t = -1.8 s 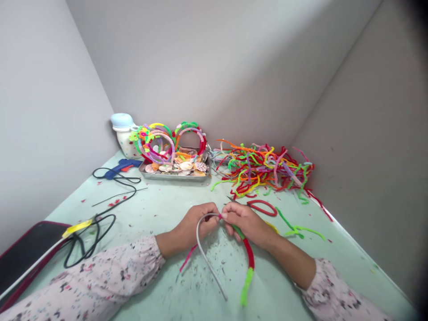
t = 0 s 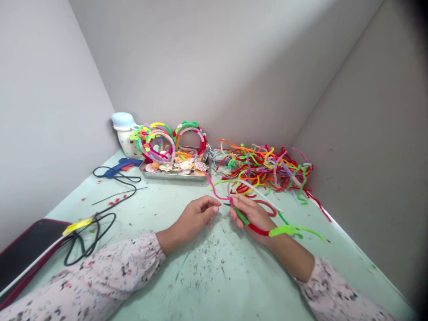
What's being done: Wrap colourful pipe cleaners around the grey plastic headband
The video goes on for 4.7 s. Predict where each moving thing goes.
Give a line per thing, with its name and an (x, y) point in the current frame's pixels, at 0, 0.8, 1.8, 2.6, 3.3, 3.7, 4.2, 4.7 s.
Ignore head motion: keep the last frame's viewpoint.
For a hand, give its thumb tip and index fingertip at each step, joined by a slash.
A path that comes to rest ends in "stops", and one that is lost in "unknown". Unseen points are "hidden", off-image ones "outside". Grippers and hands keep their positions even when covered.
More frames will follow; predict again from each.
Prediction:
grey headband partly wrapped in green and red: (239, 215) (231, 223) stops
pink pipe cleaner: (214, 189) (202, 210) (201, 216) (201, 211) (197, 207) (201, 213) stops
right hand: (233, 200)/(232, 204) (224, 210)/(225, 216) (225, 211)/(226, 218) (227, 212)/(225, 215) (226, 211)/(226, 214) (226, 209)/(226, 218) stops

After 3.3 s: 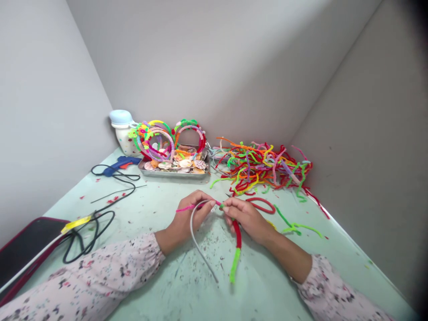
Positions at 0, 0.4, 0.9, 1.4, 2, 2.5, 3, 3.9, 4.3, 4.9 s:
grey headband partly wrapped in green and red: (231, 218) (231, 218) (232, 218) (233, 218) (233, 220) (235, 222) (235, 222) (221, 197) (225, 192) (223, 194)
pink pipe cleaner: (196, 205) (200, 211) (200, 210) (201, 211) (200, 213) (198, 215) (198, 216) (194, 185) (199, 178) (189, 185)
left hand: (215, 202)/(214, 205) (217, 208)/(218, 209) (217, 209)/(218, 210) (217, 210)/(219, 210) (217, 210)/(221, 211) (218, 211)/(222, 211) (216, 212)/(226, 210) (211, 200)/(210, 188) (222, 215)/(219, 223) (218, 214)/(217, 221)
right hand: (225, 208)/(225, 212) (225, 207)/(225, 216) (225, 208)/(225, 214) (224, 207)/(226, 216) (226, 208)/(227, 217) (226, 211)/(228, 219) (225, 211)/(227, 219) (224, 220)/(223, 217) (226, 211)/(226, 213) (224, 212)/(224, 214)

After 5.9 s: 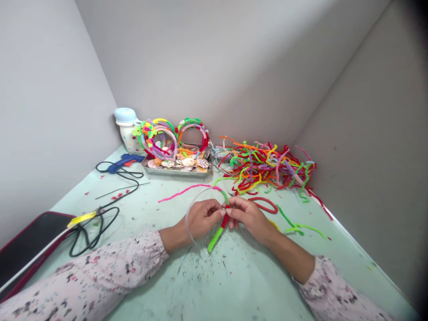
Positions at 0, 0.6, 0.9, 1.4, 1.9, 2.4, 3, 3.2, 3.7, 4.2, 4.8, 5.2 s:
grey headband partly wrapped in green and red: (224, 195) (222, 202) (222, 207) (229, 216) (234, 220) (237, 221) (234, 221) (236, 221) (237, 221) (235, 223) stops
pink pipe cleaner: (188, 188) (189, 204) (194, 210) (200, 201) (203, 201) (205, 204) (204, 203) (202, 208) (205, 211) (203, 217) stops
left hand: (223, 211)/(222, 217) (218, 199)/(217, 191) (220, 203)/(222, 200) (219, 203)/(221, 202) (219, 205)/(225, 206) (221, 208)/(224, 213) (221, 208)/(224, 212) (221, 208)/(226, 212) (221, 209)/(226, 215) (222, 212)/(226, 217) stops
right hand: (227, 211)/(227, 211) (228, 217)/(223, 218) (223, 213)/(220, 206) (225, 209)/(224, 213) (228, 209)/(228, 215) (231, 210)/(230, 220) (226, 208)/(225, 216) (227, 209)/(228, 218) (229, 211)/(232, 221) (230, 215)/(231, 224) stops

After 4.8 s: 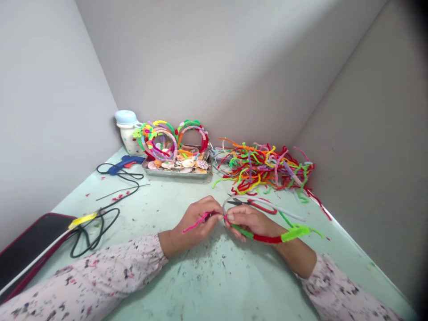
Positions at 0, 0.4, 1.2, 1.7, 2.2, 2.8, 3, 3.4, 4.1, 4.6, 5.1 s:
grey headband partly wrapped in green and red: (234, 226) (234, 227) (228, 214) (227, 214) (227, 217) (229, 221) (229, 221) stops
pink pipe cleaner: (202, 219) (201, 219) (208, 191) (208, 188) (210, 193) (211, 192) (212, 194) (212, 195) (211, 194) (210, 196) (206, 208)
left hand: (222, 216)/(225, 221) (223, 216)/(225, 220) (222, 210)/(223, 212) (221, 209)/(222, 214) (219, 210)/(220, 216) (219, 209)/(220, 212) (219, 209)/(220, 212) (219, 209)/(220, 212) (216, 210)/(220, 210) (216, 211)/(220, 210) (217, 213)/(219, 213)
right hand: (228, 218)/(228, 228) (228, 218)/(229, 228) (228, 210)/(228, 219) (225, 212)/(225, 220) (224, 213)/(225, 223) (224, 212)/(224, 222) (224, 211)/(225, 222) (224, 212)/(224, 223) (223, 211)/(222, 218) stops

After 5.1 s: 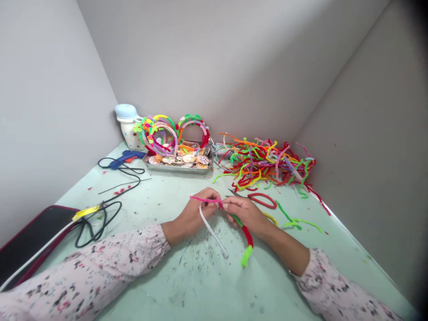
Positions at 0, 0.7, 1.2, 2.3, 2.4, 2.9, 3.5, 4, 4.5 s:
grey headband partly wrapped in green and red: (232, 215) (233, 215) (233, 214) (234, 215) (234, 215) (233, 219) (231, 222) stops
pink pipe cleaner: (207, 201) (207, 206) (208, 206) (207, 210) (207, 210) (207, 212) (209, 214) (212, 215) (214, 215)
right hand: (224, 206)/(223, 212) (226, 206)/(225, 212) (226, 205)/(225, 211) (228, 204)/(227, 213) (228, 204)/(227, 213) (227, 208)/(228, 218) (227, 211)/(226, 220) (228, 213)/(227, 221) (229, 214)/(227, 221)

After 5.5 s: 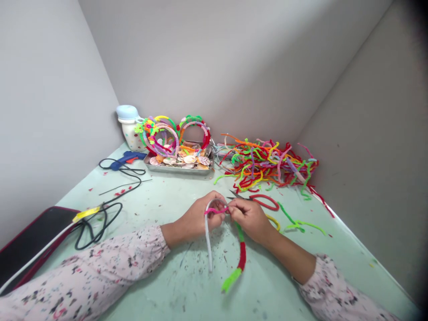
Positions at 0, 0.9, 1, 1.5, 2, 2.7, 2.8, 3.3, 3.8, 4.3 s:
pink pipe cleaner: (215, 211) (211, 198) (210, 199) (206, 196) stops
left hand: (224, 217)/(227, 208) (231, 211)/(228, 209) (231, 211)/(228, 208) (222, 205)/(222, 206) (221, 204)/(223, 206) (224, 205)/(224, 208) stops
right hand: (232, 210)/(230, 217) (235, 202)/(233, 209) (234, 203)/(232, 210) (226, 207)/(223, 208) (224, 208)/(225, 211) (226, 208)/(226, 214) (226, 208)/(227, 215) (227, 210)/(228, 217) (228, 211)/(228, 217) (228, 207)/(226, 214)

